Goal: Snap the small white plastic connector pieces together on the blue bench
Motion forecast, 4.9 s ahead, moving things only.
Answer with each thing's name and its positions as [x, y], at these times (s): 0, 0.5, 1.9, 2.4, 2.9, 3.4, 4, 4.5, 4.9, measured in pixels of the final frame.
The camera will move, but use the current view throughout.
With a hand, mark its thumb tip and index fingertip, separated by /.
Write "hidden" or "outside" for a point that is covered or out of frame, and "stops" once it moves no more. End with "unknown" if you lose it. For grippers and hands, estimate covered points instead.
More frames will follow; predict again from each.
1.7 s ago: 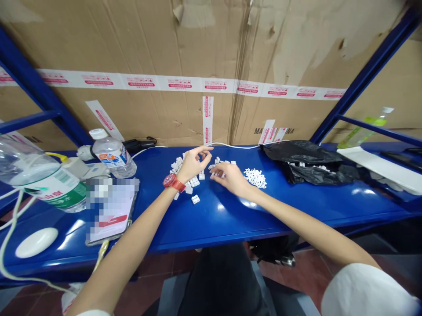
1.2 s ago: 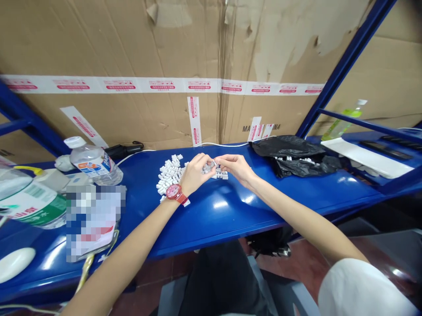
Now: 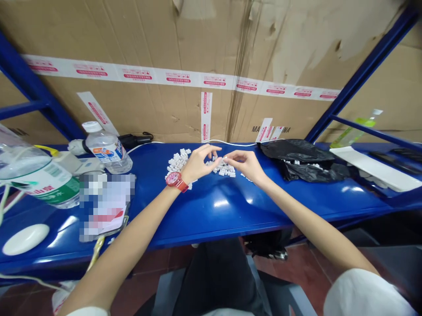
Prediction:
small white plastic connector: hidden hidden hidden hidden hidden hidden [197, 164] [221, 153] [221, 154]
left hand: [220, 158]/[223, 151] [222, 163]/[219, 164] [224, 159]/[222, 158] [228, 162]/[225, 162] [217, 158]/[214, 158] [200, 152]/[205, 151] [190, 148]/[196, 147] [221, 158]/[221, 151] [221, 158]/[224, 152]
right hand: [223, 160]/[224, 161] [244, 158]/[244, 160] [224, 152]/[224, 156] [230, 155]/[229, 158] [245, 154]/[246, 157] [257, 166]/[252, 167] [196, 169]/[197, 170] [223, 153]/[223, 153] [223, 152]/[219, 153]

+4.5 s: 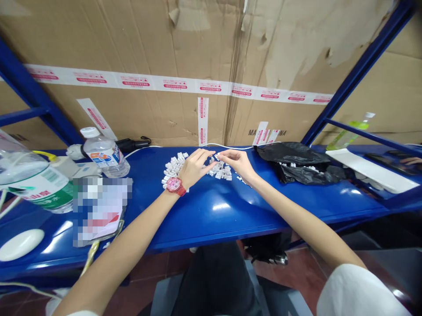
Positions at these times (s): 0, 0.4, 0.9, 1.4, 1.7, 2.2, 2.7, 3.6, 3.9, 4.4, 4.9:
left hand: [217, 162]/[217, 155] [216, 162]/[220, 156] [218, 163]/[221, 157] [217, 164]/[219, 158] [221, 161]/[221, 158] [221, 166]/[220, 167] [214, 161]/[215, 161] [215, 162]/[215, 161] [206, 159]/[209, 155] [197, 150]/[205, 144] [217, 162]/[218, 154]
right hand: [218, 156]/[218, 157] [218, 156]/[214, 156] [221, 157]/[217, 157] [221, 159]/[220, 159] [222, 159]/[219, 161] [223, 161]/[221, 162] [255, 171]/[251, 173] [192, 199]/[193, 191] [209, 192]/[207, 195] [180, 196]/[180, 192] [219, 159]/[221, 155]

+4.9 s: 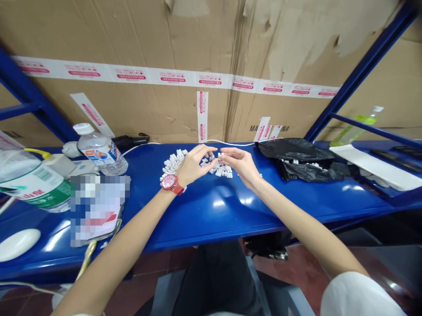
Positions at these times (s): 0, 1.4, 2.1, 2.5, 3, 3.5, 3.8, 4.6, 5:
small white plastic connector: hidden hidden hidden [191, 170] [229, 163] [229, 165] [223, 163] hidden hidden
left hand: [217, 159]/[218, 151] [224, 163]/[225, 154] [211, 162]/[213, 152] [188, 141]/[195, 130] [230, 168]/[227, 164] [230, 168]/[229, 167] [224, 164]/[222, 162] [179, 162]/[177, 162] [184, 170]/[184, 167]
right hand: [220, 156]/[221, 151] [235, 160]/[237, 161] [246, 166]/[245, 163] [191, 178]/[190, 178] [231, 161]/[234, 163] [230, 163]/[228, 164] [236, 160]/[235, 161] [254, 174]/[252, 167] [201, 162]/[191, 160]

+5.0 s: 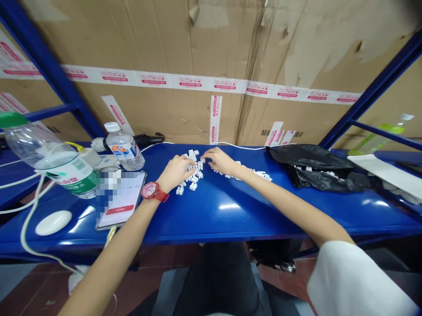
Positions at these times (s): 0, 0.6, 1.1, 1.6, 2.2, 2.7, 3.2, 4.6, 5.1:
small white plastic connector: hidden [222, 161] [242, 169] [242, 175] hidden hidden hidden hidden hidden
left hand: [195, 169]/[195, 167] [223, 169]/[222, 165] [241, 175]/[242, 175] [242, 180]/[243, 179] [212, 166]/[213, 162] [200, 158]/[205, 156] [190, 164]/[194, 164] [185, 160]/[191, 156] [207, 163]/[206, 160]
right hand: [211, 162]/[202, 161] [220, 162]/[222, 166] [243, 166]/[243, 172] [241, 168]/[242, 178] [259, 177]/[259, 170] [235, 176]/[234, 165] [203, 166]/[200, 166] [208, 170]/[202, 171] [204, 158]/[205, 160]

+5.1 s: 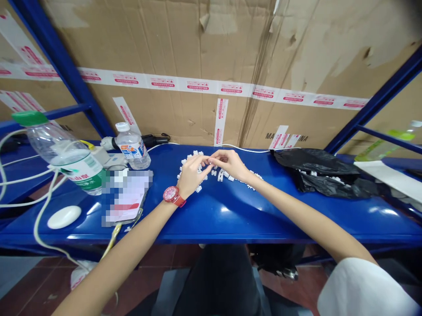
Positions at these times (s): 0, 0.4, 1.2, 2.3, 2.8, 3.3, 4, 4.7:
small white plastic connector: [209, 160] [218, 165] hidden hidden hidden hidden hidden hidden
small white plastic connector: hidden hidden hidden [222, 173] [230, 176] [234, 178] hidden hidden
left hand: [212, 164]/[211, 161] [218, 166]/[215, 164] [197, 167]/[201, 167] [221, 174]/[223, 172] [228, 180]/[236, 170] [233, 182]/[236, 176] [227, 176]/[226, 173] [201, 165]/[207, 161]
right hand: [209, 159]/[210, 161] [224, 157]/[225, 160] [258, 174]/[249, 177] [224, 174]/[223, 174] [231, 177]/[228, 177] [250, 180]/[250, 174] [254, 178]/[250, 179] [201, 154]/[196, 154]

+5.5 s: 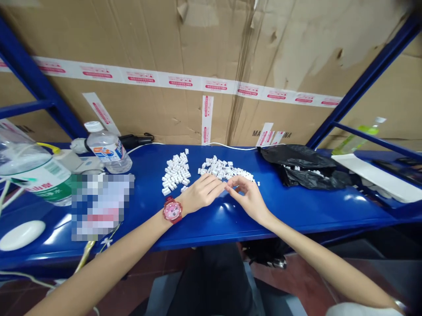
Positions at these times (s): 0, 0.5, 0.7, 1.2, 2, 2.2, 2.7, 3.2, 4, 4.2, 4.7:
small white plastic connector: hidden hidden hidden hidden [217, 179] [222, 186] [220, 184] hidden hidden hidden hidden
small white plastic connector: hidden hidden hidden hidden hidden hidden hidden hidden [194, 151] [204, 165] [217, 175]
left hand: [223, 191]/[228, 189] [221, 185]/[226, 181] [221, 187]/[225, 183] [208, 175]/[213, 171] [219, 184]/[219, 177] [223, 190]/[223, 184] [221, 187]/[223, 182] [218, 181]/[220, 169] [202, 168]/[203, 158] [205, 169]/[205, 160] [216, 177]/[218, 175]
right hand: [224, 187]/[227, 188] [229, 182]/[229, 182] [225, 183]/[226, 186] [205, 157]/[202, 153] [218, 179]/[219, 179] [223, 186]/[226, 186] [219, 185]/[223, 188] [248, 180]/[249, 180] [194, 152]/[191, 152] [206, 164]/[205, 162] [217, 174]/[217, 172]

